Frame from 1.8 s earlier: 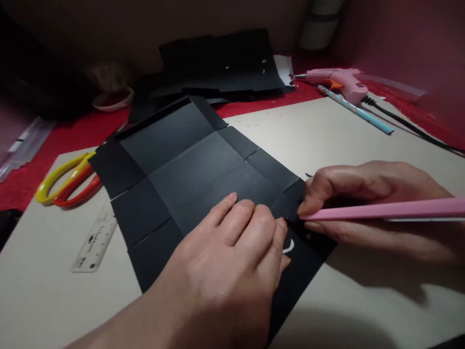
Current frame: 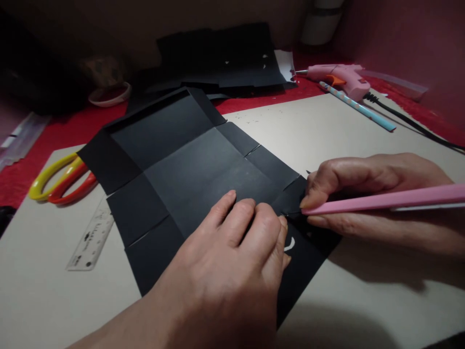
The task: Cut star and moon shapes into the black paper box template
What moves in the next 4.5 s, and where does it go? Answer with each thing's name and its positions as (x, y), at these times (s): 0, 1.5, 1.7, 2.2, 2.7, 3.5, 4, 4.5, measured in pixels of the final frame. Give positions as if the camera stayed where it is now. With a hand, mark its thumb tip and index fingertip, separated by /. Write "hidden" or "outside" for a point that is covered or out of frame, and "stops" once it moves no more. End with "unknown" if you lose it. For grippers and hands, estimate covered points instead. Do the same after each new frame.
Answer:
black paper box template: (214, 194) (214, 194) (214, 194) (214, 194) (214, 194) (210, 199) (224, 190) (244, 168)
pink utility knife: (385, 202) (384, 205) (384, 204) (395, 194) (406, 181) (420, 180) (439, 182) (434, 176)
left hand: (290, 249)/(284, 222) (286, 246)/(282, 219) (287, 247)/(283, 220) (281, 246)/(283, 223) (265, 236)/(279, 240) (256, 317)/(266, 252) (268, 320)/(277, 241) (282, 292)/(320, 237)
right hand: (303, 222)/(317, 222) (305, 215)/(320, 223) (307, 216)/(323, 224) (311, 212)/(324, 218) (310, 204)/(321, 208) (323, 156)/(317, 137) (343, 177)/(329, 152) unknown

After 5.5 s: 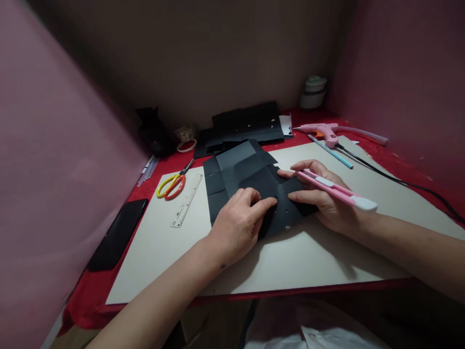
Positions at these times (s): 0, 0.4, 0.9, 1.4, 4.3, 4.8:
black paper box template: (248, 184) (248, 186) (257, 182) (261, 175) (253, 185) (254, 185)
pink utility knife: (331, 189) (337, 191) (359, 170) (372, 171) (351, 198) (353, 199)
left hand: (262, 208)/(275, 201) (260, 200)/(277, 201) (227, 205)/(215, 214) (259, 236)/(254, 201) (279, 201)/(285, 219) (278, 196)/(274, 232)
right hand: (289, 195)/(295, 171) (290, 197)/(296, 170) (301, 177)/(307, 158) (307, 178)/(317, 157) (295, 198)/(302, 174) (295, 197)/(299, 175)

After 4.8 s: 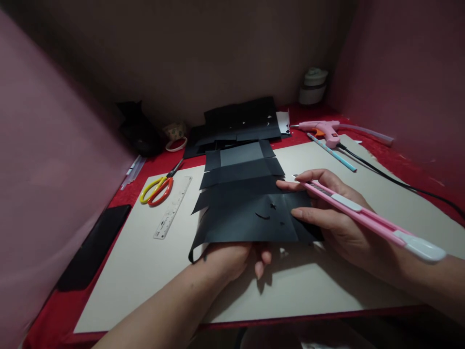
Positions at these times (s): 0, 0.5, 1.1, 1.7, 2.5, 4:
pink utility knife: (362, 214) (358, 227) (357, 252) (347, 206) (328, 209) (322, 214)
right hand: (293, 209)/(298, 182) (303, 201)/(300, 194) (305, 219)/(292, 214) (297, 199)/(290, 212) (290, 204)/(297, 220) (292, 207)/(291, 221)

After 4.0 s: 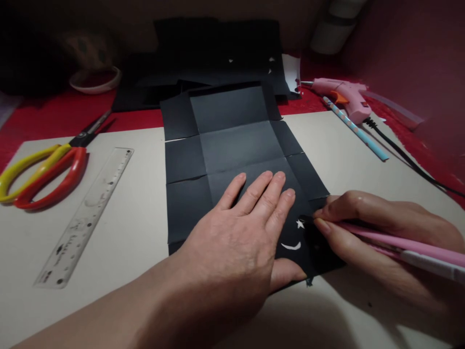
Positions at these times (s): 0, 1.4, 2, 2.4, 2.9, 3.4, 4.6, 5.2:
pink utility knife: (400, 247) (398, 245) (398, 242) (398, 244) (398, 241) (397, 239) (396, 235) (408, 212)
right hand: (324, 219)/(321, 241) (323, 222)/(323, 243) (322, 220)/(320, 237) (322, 221)/(322, 238) (321, 219)/(321, 237) (322, 219)/(320, 234) (321, 220)/(328, 237) (332, 202)/(347, 221)

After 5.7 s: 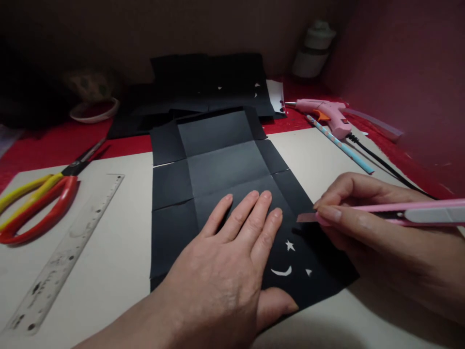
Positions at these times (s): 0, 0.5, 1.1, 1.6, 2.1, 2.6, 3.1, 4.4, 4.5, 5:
pink utility knife: (398, 213) (422, 235) (416, 247) (418, 249) (405, 257) (403, 260) (405, 262) (405, 245) (403, 246) (395, 245)
right hand: (316, 210)/(329, 226) (319, 216)/(327, 232) (313, 228)/(313, 235) (314, 243)/(324, 254) (316, 246)/(320, 254) (316, 249)/(322, 258) (316, 250)/(326, 262) (318, 266)/(314, 263) (320, 268)/(316, 264) (319, 266)/(318, 266)

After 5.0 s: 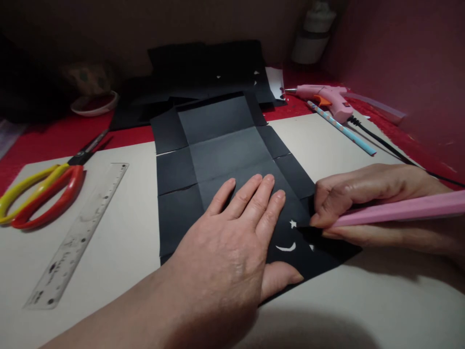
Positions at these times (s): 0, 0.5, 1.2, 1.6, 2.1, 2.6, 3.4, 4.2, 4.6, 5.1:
black paper box template: (235, 174) (251, 179) (289, 192) (284, 188) stops
pink utility knife: (396, 211) (427, 237) hidden (401, 307) (383, 312) (385, 320) (382, 316) (381, 316) (376, 315) (373, 314)
left hand: (306, 266)/(283, 195) (261, 271)/(276, 203) (264, 299)/(247, 190) (266, 295)/(249, 190) unknown
right hand: (322, 239)/(321, 239) (332, 254)/(319, 240) (313, 295)/(308, 277) (284, 267)/(299, 289) (281, 269)/(292, 292) (283, 269)/(299, 299) (285, 272)/(299, 295) (282, 269)/(296, 294) (282, 273)/(297, 298) (283, 273)/(298, 297)

